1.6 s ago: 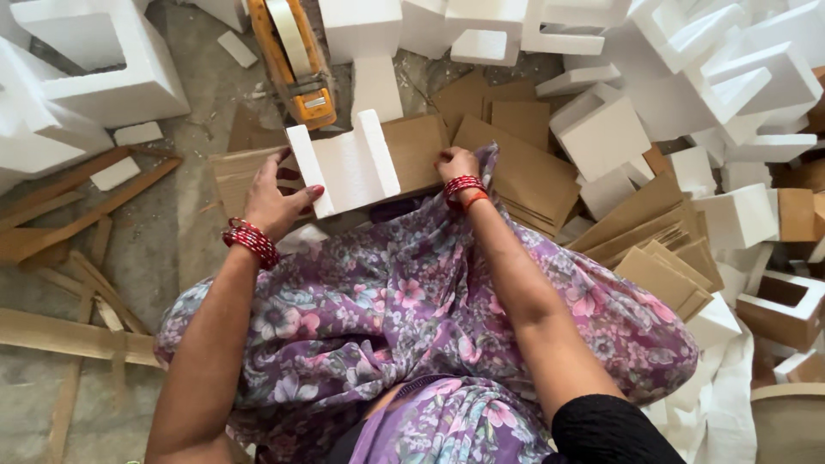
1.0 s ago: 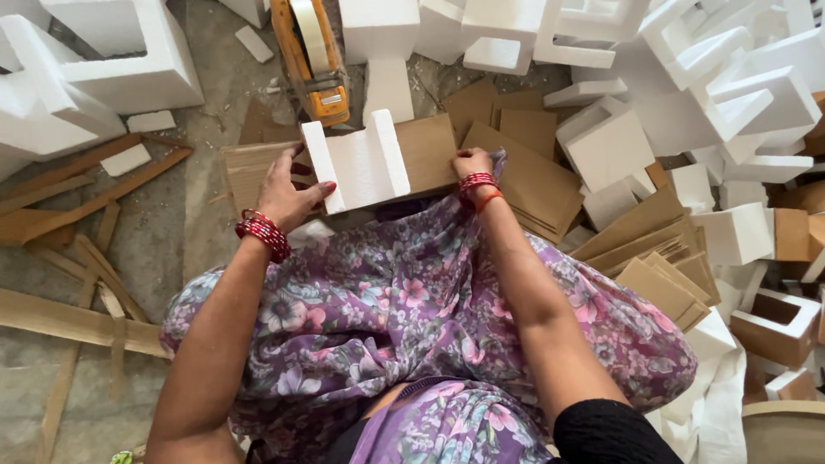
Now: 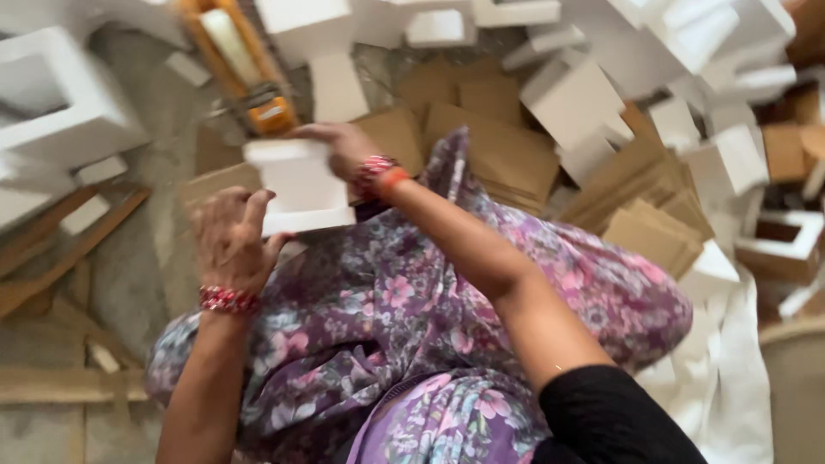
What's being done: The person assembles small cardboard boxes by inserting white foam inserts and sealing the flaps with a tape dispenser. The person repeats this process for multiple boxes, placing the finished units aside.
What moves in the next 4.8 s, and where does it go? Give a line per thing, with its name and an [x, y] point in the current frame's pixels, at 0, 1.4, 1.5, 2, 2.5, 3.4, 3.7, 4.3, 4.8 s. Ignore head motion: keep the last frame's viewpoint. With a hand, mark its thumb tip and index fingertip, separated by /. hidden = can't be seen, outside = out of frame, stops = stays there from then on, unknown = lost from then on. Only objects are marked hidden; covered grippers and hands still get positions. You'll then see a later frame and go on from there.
white U-shaped foam insert: [302, 187] [300, 181] [299, 180] [282, 203] [265, 202] [259, 205] [277, 183] [302, 223] [299, 247]
orange-brown cardboard liner sheet: [505, 152] [489, 160] [509, 152] [364, 179] [303, 180] [272, 167] [260, 176] [281, 160] [297, 174]
long tan cardboard strip: [387, 135] [387, 135] [387, 135] hidden hidden hidden hidden [341, 267] [347, 280]
left hand: [288, 238]/[269, 198] [306, 241]/[272, 163] [307, 245]/[271, 167] [300, 250]/[274, 187] [294, 246]/[271, 189] [296, 243]/[271, 179] [305, 223]/[285, 173] [299, 174]/[265, 141] [291, 205]/[268, 176]
right hand: [343, 160]/[297, 132] [492, 158]/[498, 143] [518, 141]/[524, 129] [394, 128]/[395, 124] [355, 167]/[346, 121] [319, 177]/[312, 149] [321, 179]/[319, 165] [329, 164]/[329, 152] [343, 173]/[334, 171]

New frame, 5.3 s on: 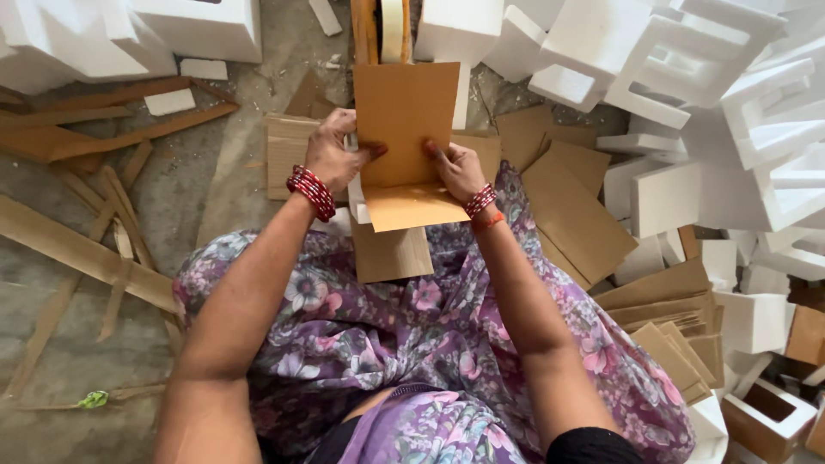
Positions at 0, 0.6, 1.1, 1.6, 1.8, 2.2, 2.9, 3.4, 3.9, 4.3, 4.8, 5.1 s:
white U-shaped foam insert: [360, 204] [392, 201] [396, 196] [392, 189] [396, 190] [390, 195] stops
orange-brown cardboard liner sheet: [407, 152] [397, 170] [397, 176] [392, 177] [396, 175] [392, 189] stops
left hand: [384, 150]/[379, 123] [364, 146]/[376, 127] [387, 138]/[380, 132] [359, 150]/[382, 122] [358, 156]/[382, 127] [362, 157]/[379, 128] [366, 159]/[387, 129] [369, 160]/[394, 137] stops
right hand: [430, 147]/[428, 159] [416, 157]/[412, 153] [407, 162]/[403, 157] [404, 162]/[411, 168] [446, 128]/[452, 111] [399, 161]/[393, 125] [379, 70]/[385, 82] [422, 178]/[422, 181] [413, 174]/[417, 165] [406, 160]/[417, 150] [385, 101]/[386, 115] [387, 109]/[388, 118]

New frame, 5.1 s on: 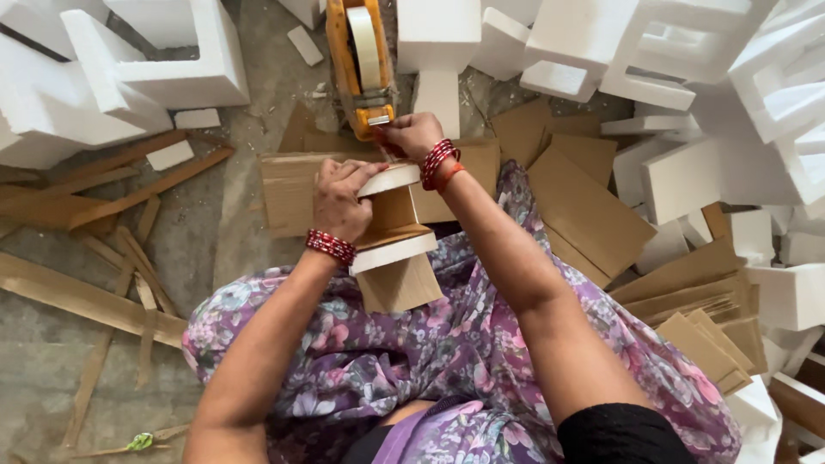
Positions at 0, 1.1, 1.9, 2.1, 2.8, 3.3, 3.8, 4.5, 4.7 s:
white U-shaped foam insert: [389, 224] [390, 221] [406, 220] [403, 218] [398, 227] [401, 223] [398, 209] [412, 216] [411, 218]
long tan cardboard strip: [398, 284] [399, 285] [405, 289] [403, 288] [408, 292] [409, 292] [404, 280] [417, 284] [416, 284]
left hand: [362, 197]/[384, 168] [358, 194]/[380, 164] [377, 188]/[380, 157] [376, 189]/[382, 158] [375, 188]/[394, 161] [370, 194]/[394, 162] [382, 178]/[378, 152] [392, 191]/[385, 165] [393, 189]/[385, 164]
right hand: [380, 132]/[383, 140] [396, 179]/[403, 147] [391, 101]/[397, 102] [375, 99]/[386, 110] [409, 209]/[409, 212] [402, 203]/[396, 197] [406, 201]/[401, 190] [376, 119]/[382, 132] [377, 124]/[388, 137]

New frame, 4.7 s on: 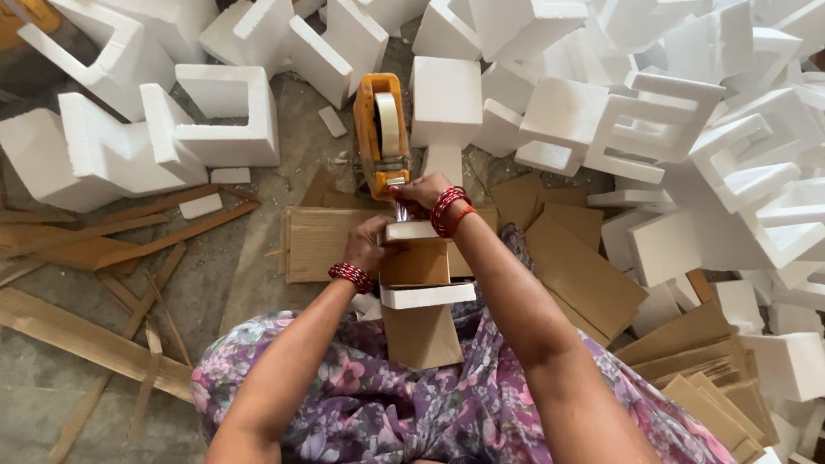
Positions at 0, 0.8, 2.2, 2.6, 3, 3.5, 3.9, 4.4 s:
white U-shaped foam insert: [420, 273] [418, 269] [425, 281] [433, 265] [436, 253] [434, 248] [414, 267] [399, 262]
orange-brown cardboard liner sheet: [416, 264] [415, 263] [424, 275] [433, 262] [437, 241] [435, 245] [408, 266] [398, 260]
long tan cardboard strip: [423, 336] [422, 335] [421, 341] [409, 325] [419, 291] [399, 238] [385, 303] [402, 210]
left hand: [404, 246]/[399, 223] [400, 244]/[395, 218] [399, 244]/[410, 220] [416, 244]/[405, 229] [407, 224]/[383, 220] [435, 265]/[395, 206] [377, 247]/[400, 202] [376, 238]/[398, 210]
right hand: [392, 189]/[401, 200] [400, 203]/[413, 201] [444, 256]/[451, 237] [452, 250]/[463, 228] [457, 234]/[479, 219] [437, 237]/[465, 237] [464, 234]/[473, 228] [401, 235]/[411, 194]

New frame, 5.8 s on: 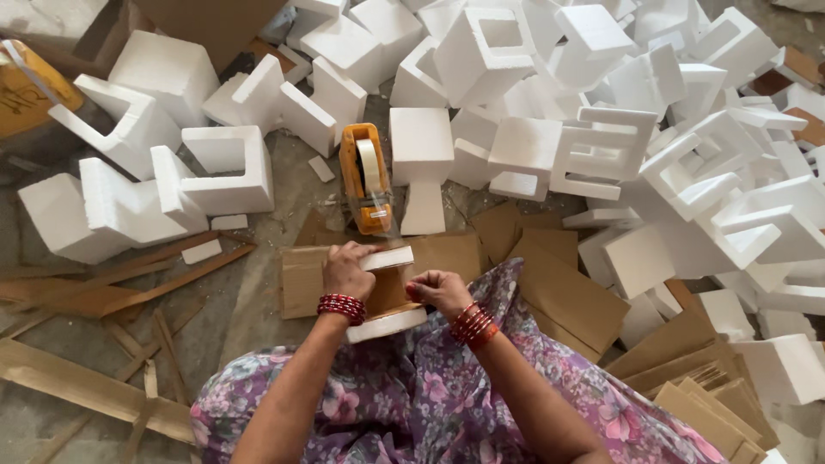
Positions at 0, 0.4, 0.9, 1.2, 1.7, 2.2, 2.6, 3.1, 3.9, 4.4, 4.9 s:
white U-shaped foam insert: [384, 296] [389, 296] [387, 296] [388, 302] [391, 296] [384, 296] [392, 291] [407, 290] [404, 284] [406, 290] [400, 291]
orange-brown cardboard liner sheet: [387, 293] [390, 290] [388, 290] [388, 297] [393, 288] [385, 292] [394, 288] [406, 287] [392, 284] [394, 289] [389, 290]
left hand: [359, 269]/[378, 248] [361, 272]/[379, 251] [356, 273]/[379, 251] [358, 276]/[380, 251] [362, 274]/[382, 251] [352, 271]/[375, 247] [360, 273]/[382, 249] [381, 264]/[386, 244] [376, 261]/[393, 240] [375, 269]/[392, 245] [386, 269]/[386, 249]
right hand: [410, 285]/[410, 286] [407, 273]/[413, 262] [407, 246]/[410, 239] [380, 211]/[386, 228] [380, 239]/[385, 238] [402, 238]/[399, 229] [394, 266]/[395, 241] [423, 203]/[420, 192] [404, 276]/[401, 280] [398, 289]/[397, 287] [393, 290]/[399, 287]

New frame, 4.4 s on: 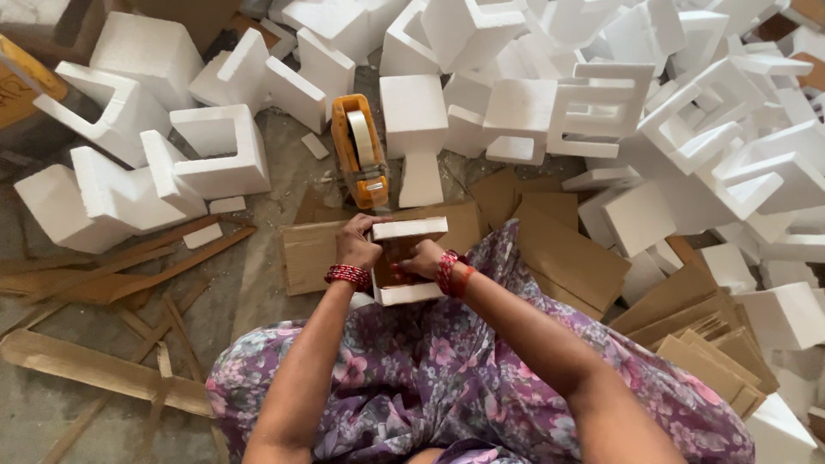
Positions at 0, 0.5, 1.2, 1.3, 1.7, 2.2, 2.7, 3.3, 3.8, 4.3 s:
white U-shaped foam insert: [405, 264] [400, 265] [407, 275] [407, 277] [402, 275] [409, 271] [422, 277] [406, 256] stops
orange-brown cardboard liner sheet: [393, 263] [388, 265] [403, 270] [402, 271] [398, 272] [403, 266] [415, 272] [406, 267] [403, 262] [403, 254]
left hand: [374, 244]/[388, 220] [384, 244]/[383, 224] [389, 254]/[379, 238] [389, 256]/[380, 238] [383, 249]/[375, 232] [398, 248]/[389, 227] [385, 254]/[383, 227] [383, 253]/[385, 225] [380, 241]/[380, 217] [382, 243]/[380, 223]
right hand: [398, 264]/[397, 262] [394, 266]/[399, 263] [366, 199]/[371, 210] [367, 199]/[372, 209] [371, 221]/[384, 220] [399, 222]/[401, 217] [421, 239]/[417, 221] [401, 179]/[406, 172] [394, 199]/[397, 205] [412, 273]/[407, 266]

